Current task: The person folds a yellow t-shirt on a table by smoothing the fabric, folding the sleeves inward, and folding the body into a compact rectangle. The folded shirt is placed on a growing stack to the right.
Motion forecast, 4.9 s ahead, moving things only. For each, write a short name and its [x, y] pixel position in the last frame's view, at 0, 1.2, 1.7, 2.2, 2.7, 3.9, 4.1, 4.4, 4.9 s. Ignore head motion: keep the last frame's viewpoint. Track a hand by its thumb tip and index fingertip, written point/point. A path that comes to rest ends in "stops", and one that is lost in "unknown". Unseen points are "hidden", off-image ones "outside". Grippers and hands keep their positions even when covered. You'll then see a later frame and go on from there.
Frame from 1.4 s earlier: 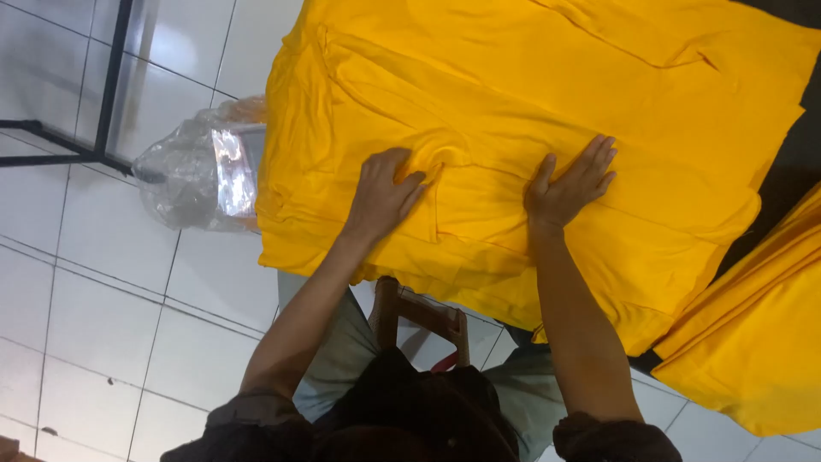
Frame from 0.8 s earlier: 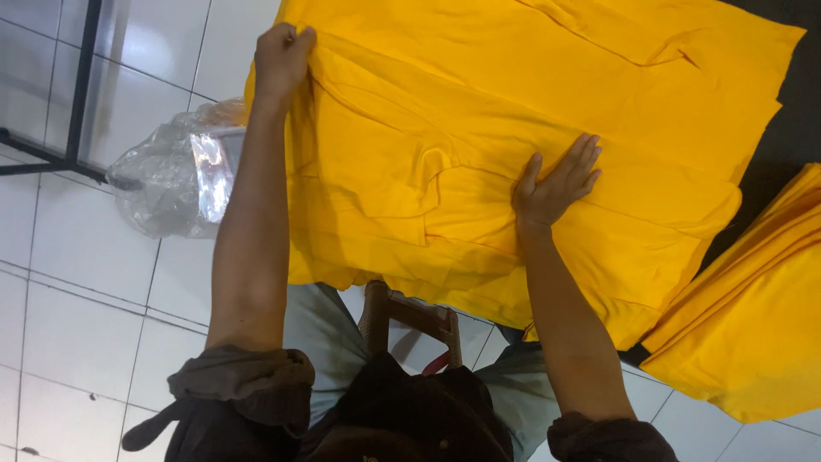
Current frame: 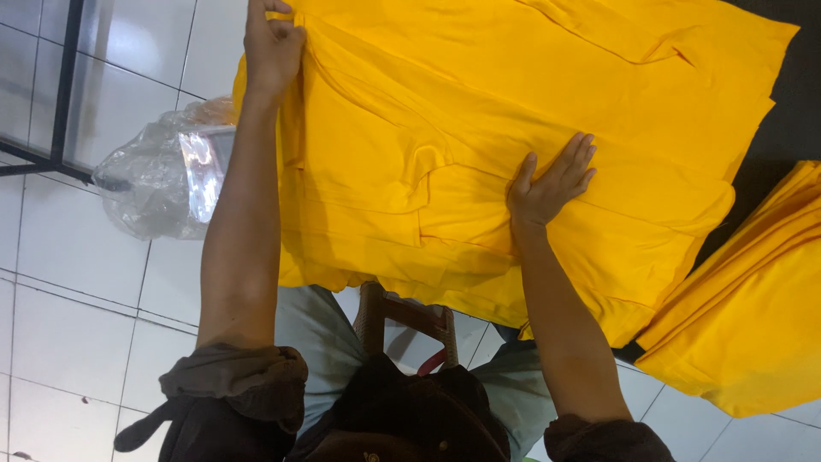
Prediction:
left hand: [297, 33]/[287, 12] [315, 20]/outside [423, 130]/[395, 80] [337, 111]/[305, 79] [434, 223]/[414, 190] [371, 189]/[374, 193] [322, 139]/[307, 139] [298, 160]/[298, 166] [305, 38]/[289, 51]

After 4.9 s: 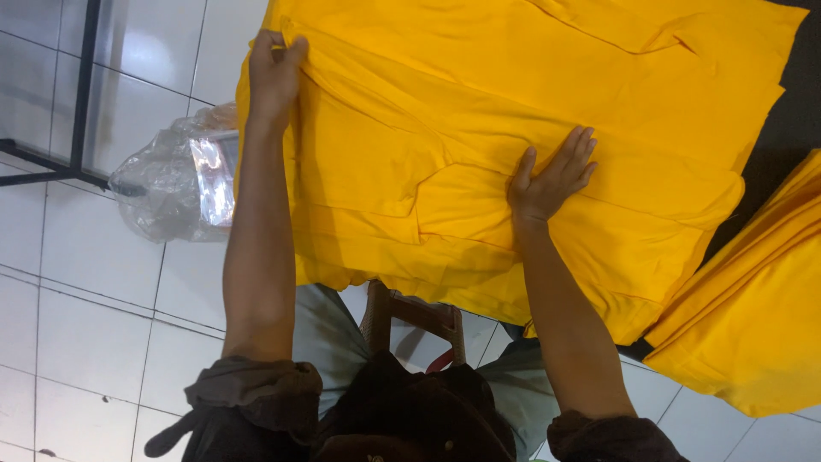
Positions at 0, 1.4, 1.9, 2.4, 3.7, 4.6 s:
yellow t-shirt: [490, 172] [493, 171] [491, 178] [485, 180] [482, 176] [368, 177]
left hand: [300, 40]/[284, 53] [308, 34]/[282, 19] [334, 96]/[334, 85] [306, 97]/[308, 80] [325, 167]/[304, 134] [269, 219]/[265, 212]
right hand: [534, 147]/[580, 130] [533, 148]/[581, 127] [408, 201]/[400, 172] [403, 218]/[393, 195] [665, 169]/[717, 156] [302, 57]/[300, 46]

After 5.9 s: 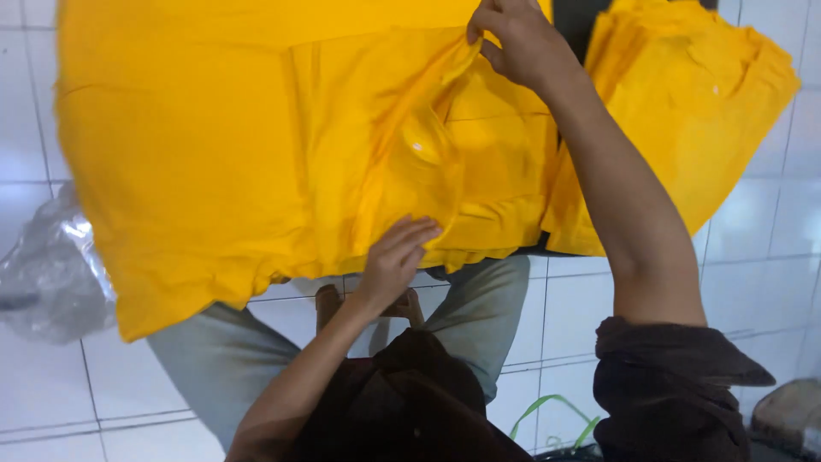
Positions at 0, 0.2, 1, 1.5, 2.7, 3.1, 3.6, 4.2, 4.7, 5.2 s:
yellow t-shirt: [410, 148] [446, 151] [471, 144] [447, 136] [330, 111] [333, 108] [326, 102] [307, 25] [352, 101] [360, 107]
left hand: [427, 246]/[438, 232] [507, 249]/[520, 235] [393, 140]/[371, 103] [372, 215]/[359, 197] [211, 70]/[183, 51] [222, 41]/[183, 27] [210, 154]/[216, 145] [206, 157]/[140, 134] [347, 229]/[338, 224] [262, 130]/[241, 93]
right hand: [482, 41]/[476, 36] [559, 56]/[545, 49] [381, 65]/[386, 22] [365, 51]/[372, 49] [414, 194]/[440, 189] [405, 200]/[415, 186] [447, 169]/[448, 167] outside [475, 78]/[502, 59] [405, 175]/[421, 168]

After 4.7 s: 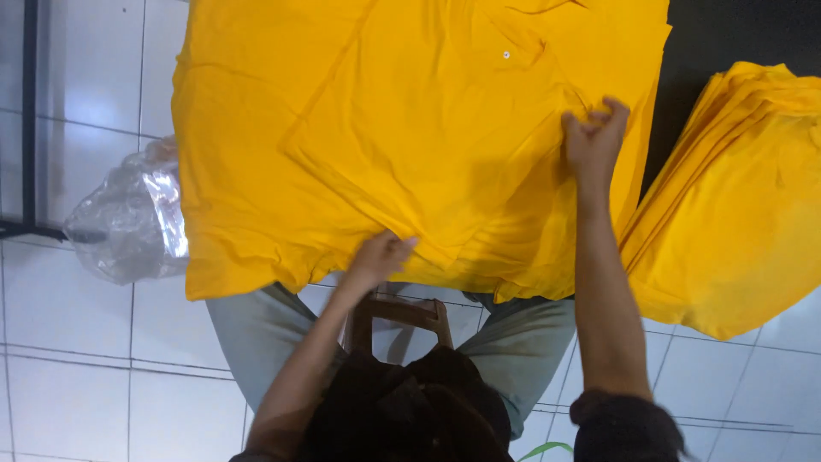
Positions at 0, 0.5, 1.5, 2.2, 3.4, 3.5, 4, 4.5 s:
yellow t-shirt: [436, 115] [444, 122] [506, 51] [453, 127] [459, 133] [457, 147] stops
left hand: [411, 240]/[402, 232] [357, 133]/[346, 96] unknown
right hand: [566, 117]/[599, 103] [480, 200]/[495, 195] [663, 82]/[657, 79] [536, 181]/[546, 163] [577, 74]/[589, 60] [528, 102]/[539, 81] [504, 121]/[534, 91] [479, 192]/[511, 163]

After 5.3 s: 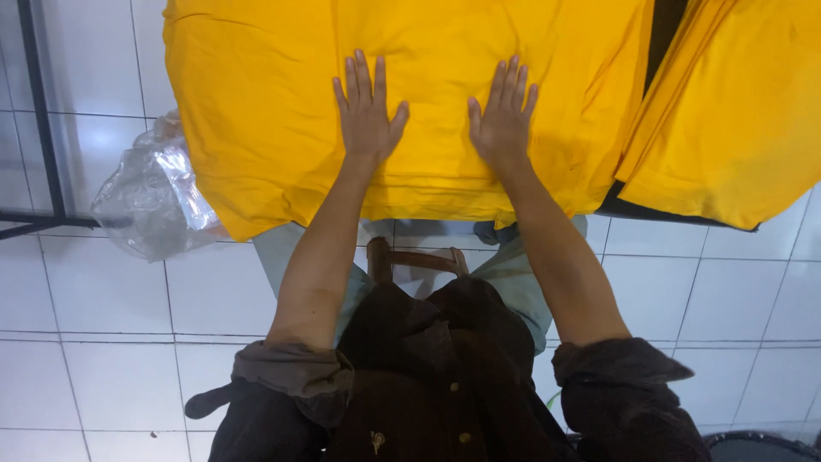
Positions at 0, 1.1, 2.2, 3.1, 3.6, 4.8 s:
left hand: [406, 102]/[381, 59] [421, 80]/[397, 39] stops
right hand: [471, 100]/[502, 64] [500, 14]/outside [480, 40]/[509, 5] [462, 110]/[485, 78] outside [503, 85]/[533, 49]

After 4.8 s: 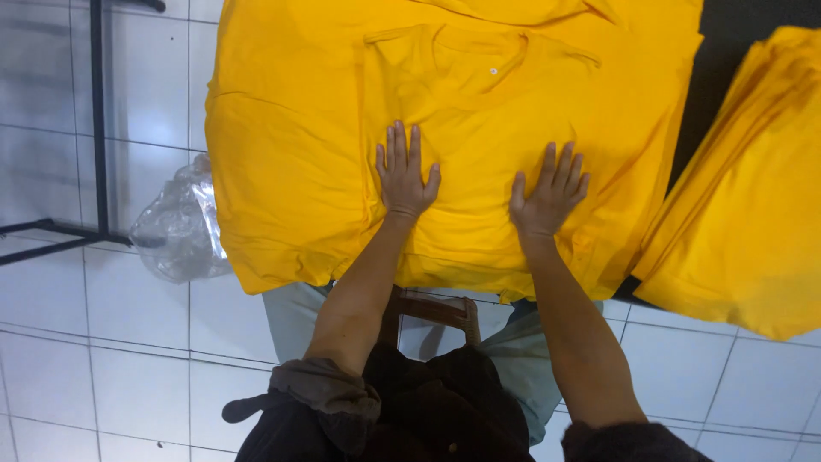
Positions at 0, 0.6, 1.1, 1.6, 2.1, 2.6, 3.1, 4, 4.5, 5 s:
yellow t-shirt: [472, 148] [459, 156] stops
left hand: [436, 162]/[418, 126] [359, 59]/[347, 40] [368, 39]/[373, 34] [370, 25]/[373, 47] [372, 26]/[361, 18] [382, 37]/[370, 40] [376, 42]/[356, 21] [425, 216]/[417, 179] [418, 259]/[415, 225] [386, 267]/[397, 241]
right hand: [519, 172]/[552, 142] [521, 178]/[550, 150] [520, 178]/[547, 151] [521, 177]/[548, 150] [521, 175]/[551, 151] [519, 176]/[546, 149] [520, 175]/[546, 149] [518, 190]/[550, 159] [458, 257]/[470, 227] [492, 284]/[496, 255]

